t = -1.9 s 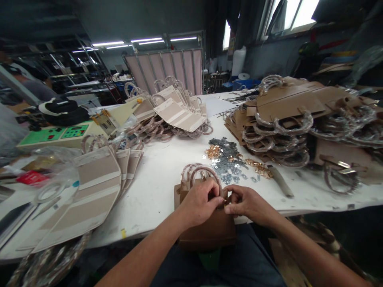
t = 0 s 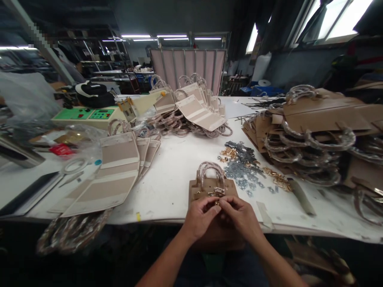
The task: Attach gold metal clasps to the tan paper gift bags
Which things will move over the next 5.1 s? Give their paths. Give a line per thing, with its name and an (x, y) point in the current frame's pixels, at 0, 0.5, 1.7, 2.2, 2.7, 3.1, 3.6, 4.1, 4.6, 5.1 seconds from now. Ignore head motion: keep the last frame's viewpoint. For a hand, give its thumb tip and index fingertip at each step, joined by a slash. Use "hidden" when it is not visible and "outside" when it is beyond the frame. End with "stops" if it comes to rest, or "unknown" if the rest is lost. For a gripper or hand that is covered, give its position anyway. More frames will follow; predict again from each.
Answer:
tan bag with wrapped handles: (214, 223) (214, 223) (214, 223) (214, 223) (216, 222) (214, 226) (218, 218) (218, 216) (216, 215) (215, 215)
gold turn-lock clasp: (217, 203) (218, 199) (219, 201) (220, 201) (217, 201) (205, 212) (226, 198) (227, 198) (221, 195) (217, 194)
left hand: (220, 207)/(221, 201) (219, 201)/(218, 196) (218, 203)/(220, 197) (219, 204)/(222, 200) (207, 203)/(204, 189) (202, 204)/(192, 185) (204, 193)/(202, 187) (204, 192)/(212, 190) (200, 188)/(212, 191) (198, 186)/(212, 194)
right hand: (220, 201)/(219, 206) (218, 203)/(220, 206) (222, 199)/(219, 202) (224, 198)/(221, 204) (221, 204)/(218, 202) (208, 214)/(204, 210) (229, 200)/(226, 197) (229, 200)/(222, 196) (226, 197)/(219, 194) (220, 196)/(213, 191)

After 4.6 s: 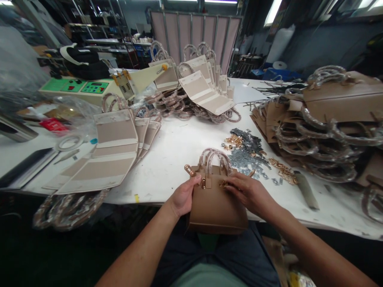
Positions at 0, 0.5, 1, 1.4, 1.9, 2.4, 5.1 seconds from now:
tan bag with wrapped handles: (216, 203) (213, 202) (212, 204) (214, 204) (214, 204) (214, 205) (18, 215)
right hand: (229, 187)/(221, 182) (222, 184)/(214, 179) (223, 186)/(215, 181) (223, 188)/(217, 185) (221, 189)/(218, 188) (219, 188)/(221, 189) (94, 153)/(92, 125)

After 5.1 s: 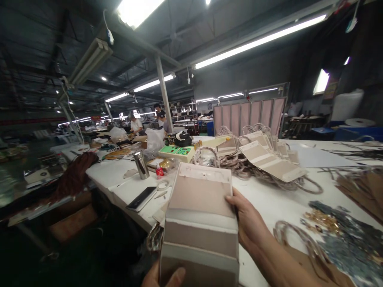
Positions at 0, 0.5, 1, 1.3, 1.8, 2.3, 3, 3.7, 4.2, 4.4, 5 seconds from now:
tan bag with wrapped handles: (200, 225) (198, 198) (205, 199) stops
gold turn-lock clasp: hidden hidden hidden (306, 224) (314, 271) (309, 269) (308, 268) (313, 268) (309, 269) stops
right hand: (227, 200)/(219, 181) (227, 195)/(227, 186) (312, 223)/(306, 221) (310, 230)/(304, 227) (309, 260)/(319, 275) (313, 269)/(309, 270) (314, 271)/(315, 279) (321, 271)/(314, 269) (317, 273)/(310, 275) (318, 272)/(312, 278) (316, 275)/(308, 264)

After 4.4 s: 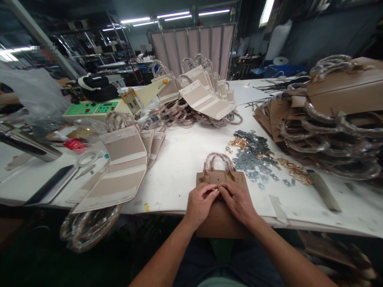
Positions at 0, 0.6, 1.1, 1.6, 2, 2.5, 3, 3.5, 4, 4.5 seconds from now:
tan bag with wrapped handles: (223, 213) (223, 213) (224, 210) (224, 211) (221, 207) (216, 207) stops
gold turn-lock clasp: (215, 189) (216, 188) (222, 187) (229, 182) (226, 179) (220, 179) stops
left hand: (217, 191)/(219, 187) (215, 189)/(215, 184) (205, 188)/(199, 175) (214, 185)/(214, 179) (208, 183)/(214, 180) stops
right hand: (220, 188)/(217, 192) (218, 191)/(216, 185) (224, 185)/(223, 183) (232, 182)/(230, 177) (229, 180)/(222, 177) (223, 181)/(216, 178) (223, 182)/(214, 178) (222, 181)/(216, 179) (223, 182)/(216, 180) (220, 183)/(216, 184)

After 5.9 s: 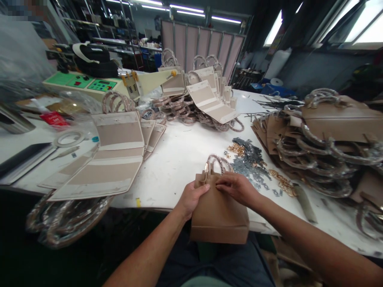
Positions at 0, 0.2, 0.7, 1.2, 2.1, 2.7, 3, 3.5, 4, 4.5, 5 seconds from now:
tan bag with wrapped handles: (219, 210) (220, 210) (232, 218) (241, 228) (238, 225) (245, 226) (255, 234) (225, 212) (227, 208) (233, 213) (224, 224)
gold turn-lock clasp: (217, 186) (220, 186) (234, 200) (247, 219) (243, 240) (235, 194) (254, 192) (219, 180) (220, 181) (230, 181) (226, 183)
small gold strap clasp: hidden hidden hidden hidden hidden hidden hidden hidden hidden (286, 185) (216, 188)
left hand: (211, 185)/(211, 184) (212, 187)/(212, 184) (226, 203)/(229, 192) (238, 222)/(242, 215) (243, 236)/(251, 239) (239, 233)/(229, 195) (270, 264)/(240, 198) (212, 182)/(199, 168) (214, 182)/(204, 183) (215, 174)/(212, 178) (211, 183)/(215, 184)
right hand: (219, 186)/(217, 187) (225, 184)/(217, 176) (237, 201)/(238, 193) (247, 211)/(254, 212) (254, 219)/(256, 224) (201, 275)/(235, 213) (212, 261)/(254, 212) (275, 189)/(275, 183) (279, 182)/(276, 180) (287, 188)/(282, 184) (219, 188)/(215, 184)

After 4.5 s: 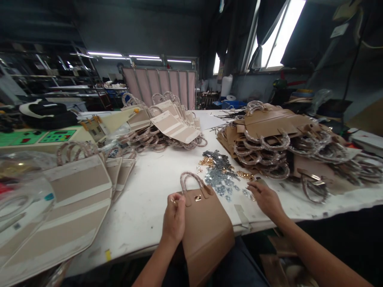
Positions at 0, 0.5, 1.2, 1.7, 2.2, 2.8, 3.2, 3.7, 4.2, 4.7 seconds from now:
tan bag with wrapped handles: (205, 229) (199, 243) (194, 244) (194, 244) (193, 245) (195, 245) (195, 245) (196, 247) (201, 239) (204, 232)
gold turn-lock clasp: (197, 198) (194, 201) (189, 206) hidden hidden hidden hidden hidden (195, 200) (192, 197)
small gold strap clasp: (249, 184) (187, 209) (182, 220) (183, 216) (184, 212) (179, 212) (177, 214) (179, 211) (180, 208) (179, 203)
left hand: (182, 196)/(183, 200) (181, 206)/(186, 206) (175, 209)/(181, 206) (174, 210)/(180, 206) (174, 211)/(181, 209) (173, 211)/(180, 206) (172, 212)/(180, 210) (172, 212)/(180, 210) (172, 207)/(176, 204) (181, 204)/(171, 196)
right hand: (250, 187)/(247, 184) (189, 208)/(187, 205) (183, 223)/(184, 214) (185, 216)/(182, 206) (182, 215)/(184, 211) (181, 215)/(178, 211) (179, 216)/(175, 216) (181, 215)/(179, 213) (186, 214)/(183, 205) (255, 194)/(253, 194)

